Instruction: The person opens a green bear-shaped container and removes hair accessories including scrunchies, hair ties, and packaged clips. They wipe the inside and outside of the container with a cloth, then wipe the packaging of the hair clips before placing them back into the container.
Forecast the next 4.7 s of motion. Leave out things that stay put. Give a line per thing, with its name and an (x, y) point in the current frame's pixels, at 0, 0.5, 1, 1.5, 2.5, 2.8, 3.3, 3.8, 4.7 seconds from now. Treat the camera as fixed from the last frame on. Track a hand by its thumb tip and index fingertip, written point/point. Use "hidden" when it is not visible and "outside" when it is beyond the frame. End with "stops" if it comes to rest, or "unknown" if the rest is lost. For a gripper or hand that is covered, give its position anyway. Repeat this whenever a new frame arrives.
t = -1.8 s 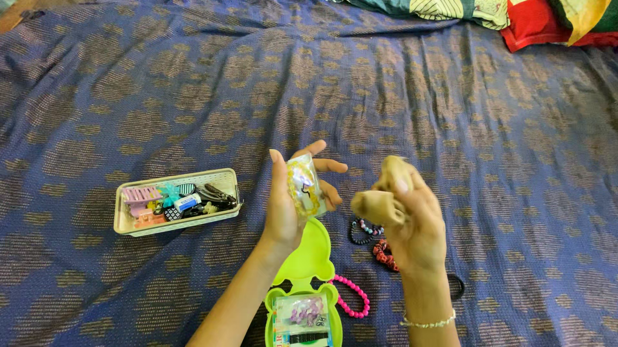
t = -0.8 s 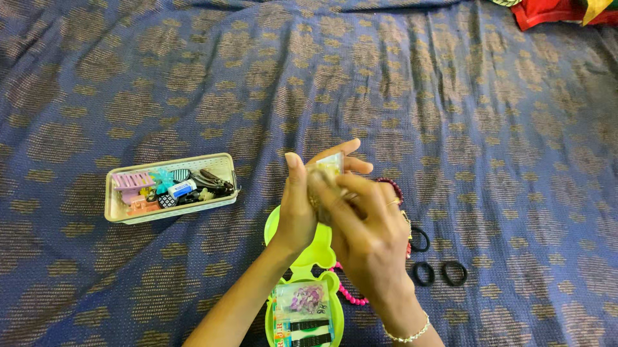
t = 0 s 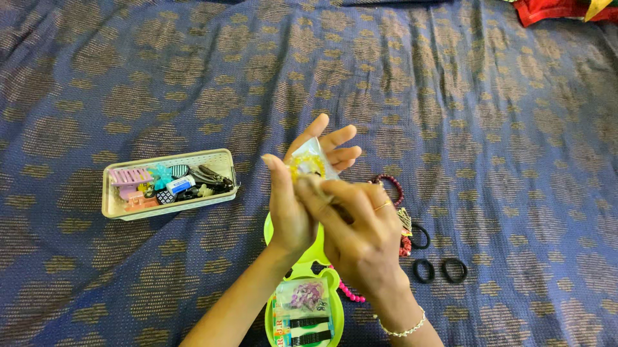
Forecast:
clear packet with yellow bead bracelet: (310, 165) (306, 169) (303, 168) (300, 168) (289, 170) (285, 167) (283, 165) (281, 162) (303, 172)
tan cloth: (317, 189) (314, 199) (312, 198) (313, 199) (304, 204) (334, 181) (325, 189) (335, 180) (339, 217)
left hand: (262, 158)/(324, 116) (249, 153)/(315, 112) (242, 153)/(310, 111) (237, 154)/(305, 108) (225, 153)/(293, 110) (222, 153)/(288, 105) (215, 150)/(283, 102) (221, 146)/(278, 102) (313, 149)/(329, 120)
right hand: (327, 207)/(307, 179) (325, 216)/(298, 192) (325, 214)/(300, 191) (326, 214)/(301, 195) (316, 217)/(294, 197) (335, 199)/(318, 177) (326, 203)/(311, 190) (334, 193)/(322, 176) (330, 198)/(327, 174)

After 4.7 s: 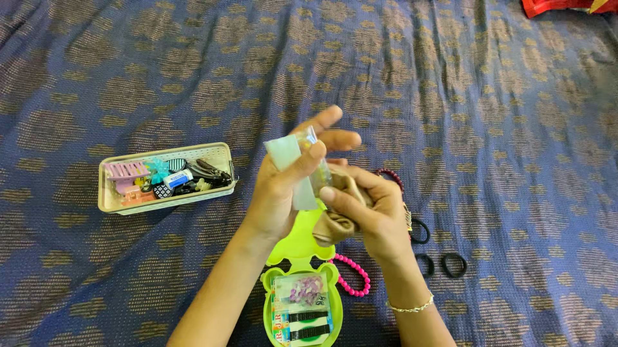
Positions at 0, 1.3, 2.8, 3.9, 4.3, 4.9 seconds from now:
clear packet with yellow bead bracelet: (301, 166) (323, 181) (322, 173) (291, 118) stops
tan cloth: (339, 211) (337, 175) (325, 178) (498, 161) (498, 158) (498, 153)
left hand: (312, 142)/(328, 112) (291, 132)/(357, 160) (290, 132)/(347, 152) (295, 127)/(278, 93) (338, 153)/(355, 147) (377, 166)/(383, 158)
right hand: (330, 192)/(327, 168) (336, 194)/(326, 185) (331, 195)/(313, 176) (498, 168)/(491, 153) (499, 166)/(488, 153) (499, 162)/(487, 150)

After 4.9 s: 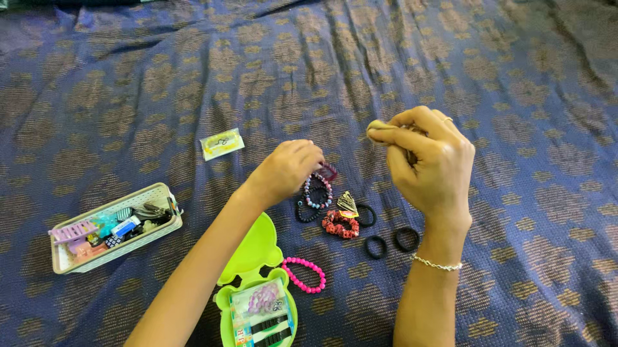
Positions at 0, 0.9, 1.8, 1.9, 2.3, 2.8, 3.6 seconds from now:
tan cloth: (388, 132) (255, 198) (285, 197) (280, 195) (272, 191) (289, 190) (241, 219)
maroon bead bracelet: (324, 172) (233, 203) (226, 194) (242, 182) (247, 191) (252, 201) (193, 194)
left hand: (316, 168)/(320, 159) (207, 179)/(232, 184) (211, 170)/(237, 177) (226, 174)/(251, 175) (250, 190)/(262, 189) (223, 191)/(246, 208) (154, 167)/(208, 161)
right hand: (393, 140)/(376, 132) (269, 210)/(240, 197) (288, 197)/(268, 180) (285, 194)/(268, 167) (274, 196)/(259, 172) (285, 180)/(278, 161) (254, 227)/(240, 221)

